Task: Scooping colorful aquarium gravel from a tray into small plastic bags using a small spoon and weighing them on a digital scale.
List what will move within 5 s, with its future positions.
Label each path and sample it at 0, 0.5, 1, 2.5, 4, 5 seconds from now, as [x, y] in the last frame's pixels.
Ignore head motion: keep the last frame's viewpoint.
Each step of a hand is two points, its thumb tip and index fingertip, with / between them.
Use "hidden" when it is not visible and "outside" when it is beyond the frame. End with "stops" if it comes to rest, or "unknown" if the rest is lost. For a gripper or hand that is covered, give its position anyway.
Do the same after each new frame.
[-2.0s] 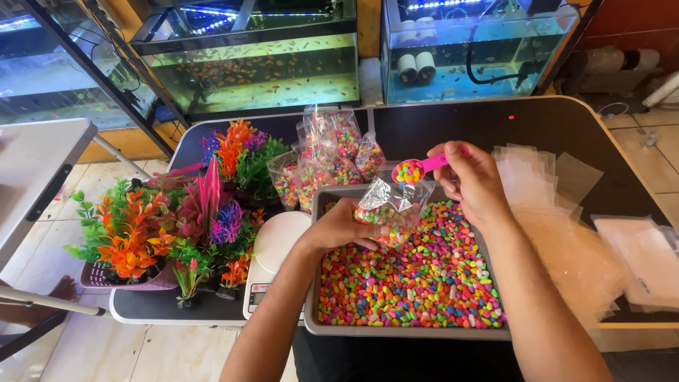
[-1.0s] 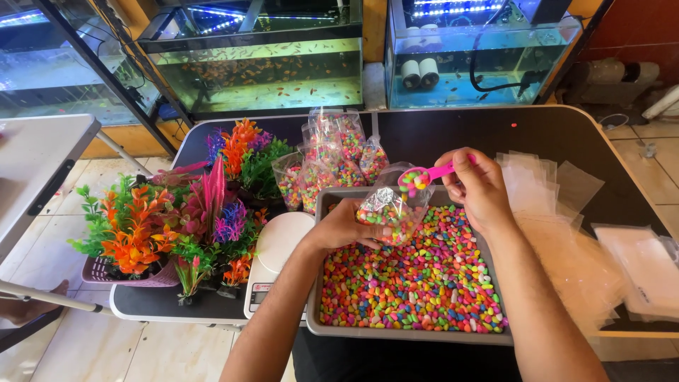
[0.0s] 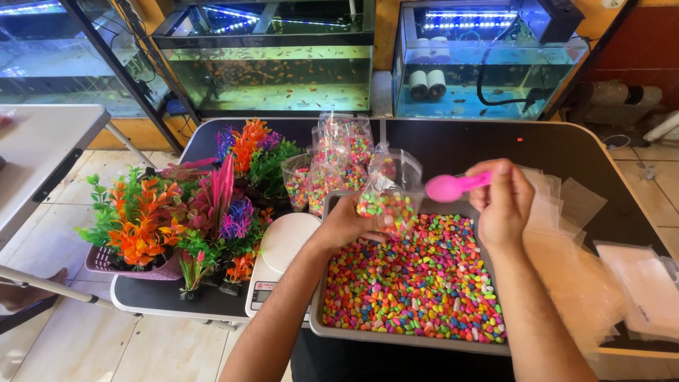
small pink plastic spoon: [463, 185] [432, 251] [432, 251] [386, 270] [374, 212] [376, 243]
small clear plastic bag of colorful gravel: [389, 198] [382, 196] [393, 197] [359, 179] [350, 170] [353, 170]
left hand: [395, 221]/[396, 207] [387, 203]/[386, 201] [380, 196]/[388, 175] [378, 196]/[368, 187] [360, 182]/[348, 169] [368, 189]/[355, 175]
right hand: [495, 163]/[465, 171] [392, 237]/[399, 206] [406, 200]/[401, 191] [375, 259]/[370, 258] [385, 213]/[380, 208] [384, 238]/[376, 241]

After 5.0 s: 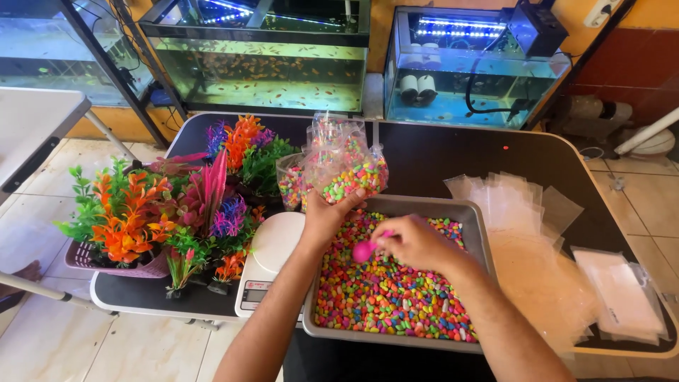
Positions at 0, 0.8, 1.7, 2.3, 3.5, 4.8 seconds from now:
small pink plastic spoon: [372, 246] [440, 212] [446, 217] [407, 240] [426, 175] [432, 180]
small clear plastic bag of colorful gravel: [350, 173] [387, 212] [378, 199] [379, 201] [386, 210] [386, 212]
left hand: [364, 192]/[351, 178] [394, 229]/[390, 200] [384, 218]/[376, 196] [391, 216]/[373, 196] [391, 234]/[388, 206] [390, 233]/[387, 212]
right hand: [380, 241]/[371, 244] [449, 215]/[442, 211] [447, 205]/[441, 209] [407, 232]/[404, 232] [446, 160]/[435, 161] [452, 168]/[441, 167]

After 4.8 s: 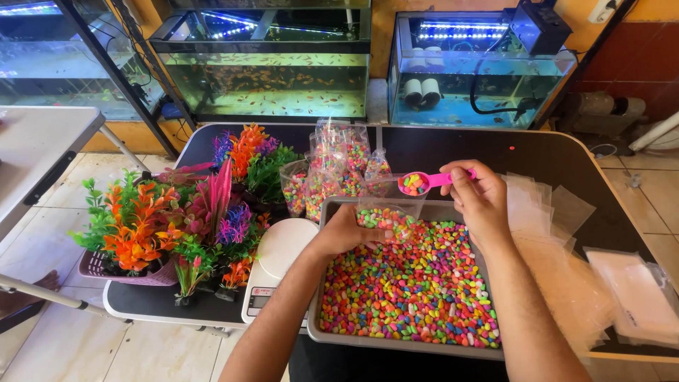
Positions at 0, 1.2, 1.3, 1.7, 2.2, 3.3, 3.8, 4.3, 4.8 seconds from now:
small pink plastic spoon: [433, 180] [437, 181] [437, 179] [433, 181] [424, 185] [417, 213] [404, 226] [397, 244] [398, 246]
small clear plastic bag of colorful gravel: [388, 214] [388, 214] [389, 213] [389, 213] [387, 214] [370, 198] [367, 195] [364, 190] [369, 195]
left hand: [393, 235]/[390, 214] [391, 235]/[388, 213] [393, 235]/[388, 215] [393, 235]/[387, 213] [392, 235]/[390, 210] [377, 206]/[375, 187] [377, 204]/[371, 190] [377, 206]/[369, 191] [381, 212]/[372, 196]
right hand: [453, 168]/[442, 167] [460, 169]/[448, 170] [459, 170]/[448, 170] [455, 171]/[444, 172] [441, 176]/[431, 176] [420, 205]/[416, 204] [410, 211]/[406, 217] [398, 229]/[394, 239] [401, 227]/[398, 238]

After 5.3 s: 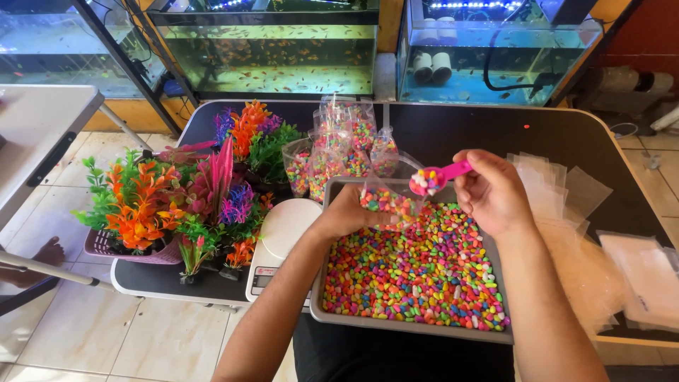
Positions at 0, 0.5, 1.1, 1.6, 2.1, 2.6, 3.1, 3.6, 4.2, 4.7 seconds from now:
small pink plastic spoon: [443, 174] [440, 163] [427, 163] [427, 225] [428, 233] stops
small clear plastic bag of colorful gravel: [393, 199] [394, 202] [392, 199] [376, 179] [397, 176] [400, 177] [400, 174] [368, 183] [263, 199] [377, 205]
left hand: [398, 215]/[397, 195] [399, 216]/[401, 196] [395, 220]/[399, 196] [385, 191]/[381, 178] [399, 209]/[394, 167] [380, 182]/[391, 175] [391, 198]/[393, 170] [381, 200]/[371, 174] [286, 213]/[273, 194] [385, 224]/[385, 200]
right hand: [470, 158]/[454, 159] [469, 153]/[454, 152] [451, 168]/[436, 164] [423, 209]/[417, 192] [398, 199]/[401, 173] [401, 199]/[403, 167] [404, 202]/[408, 169] [415, 193]/[409, 174] [402, 209]/[397, 202] [397, 205]/[396, 198]

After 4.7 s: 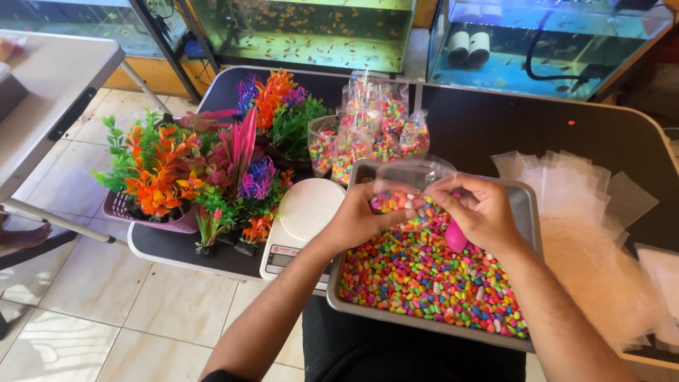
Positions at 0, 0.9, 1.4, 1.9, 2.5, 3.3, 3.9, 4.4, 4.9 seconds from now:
small clear plastic bag of colorful gravel: [408, 194] [413, 206] [412, 207] [415, 213] [413, 206] [346, 180] [307, 184] [312, 192] [311, 194]
left hand: [417, 215]/[419, 190] [312, 280]/[311, 264] [313, 278]/[312, 263] [354, 252]/[345, 214] [417, 250]/[420, 213] [374, 213]/[357, 181] [326, 202]/[313, 188] [328, 208]/[315, 181] [329, 212]/[311, 184]
right hand: [430, 196]/[429, 188] [435, 202]/[432, 195] [433, 200]/[431, 196] [446, 186]/[443, 201] [443, 212]/[428, 187] [427, 220]/[417, 188] [419, 226]/[410, 214] stops

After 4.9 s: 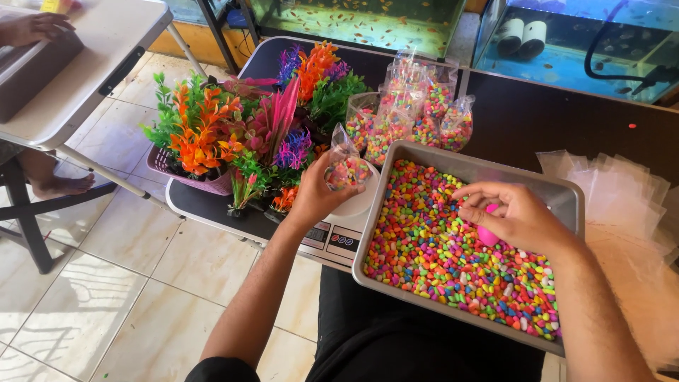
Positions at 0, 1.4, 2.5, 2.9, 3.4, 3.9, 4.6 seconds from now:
small pink plastic spoon: [489, 226] [489, 226] [514, 189] [516, 185] [500, 191] [489, 196] [523, 143]
small clear plastic bag of colorful gravel: [346, 169] [345, 170] [351, 153] [416, 153] [432, 164] [437, 173] [444, 184]
left hand: [362, 189]/[347, 160] [361, 196]/[322, 132] [385, 188]/[361, 139] [441, 182]/[423, 154] [453, 190]/[436, 149] [453, 193]/[440, 155] [456, 211]/[456, 154]
right hand: [461, 213]/[452, 200] [470, 205]/[463, 193] [502, 184]/[501, 186] [516, 179]/[510, 175] [504, 182]/[498, 185] [489, 187]/[482, 192] [550, 130]/[537, 129]

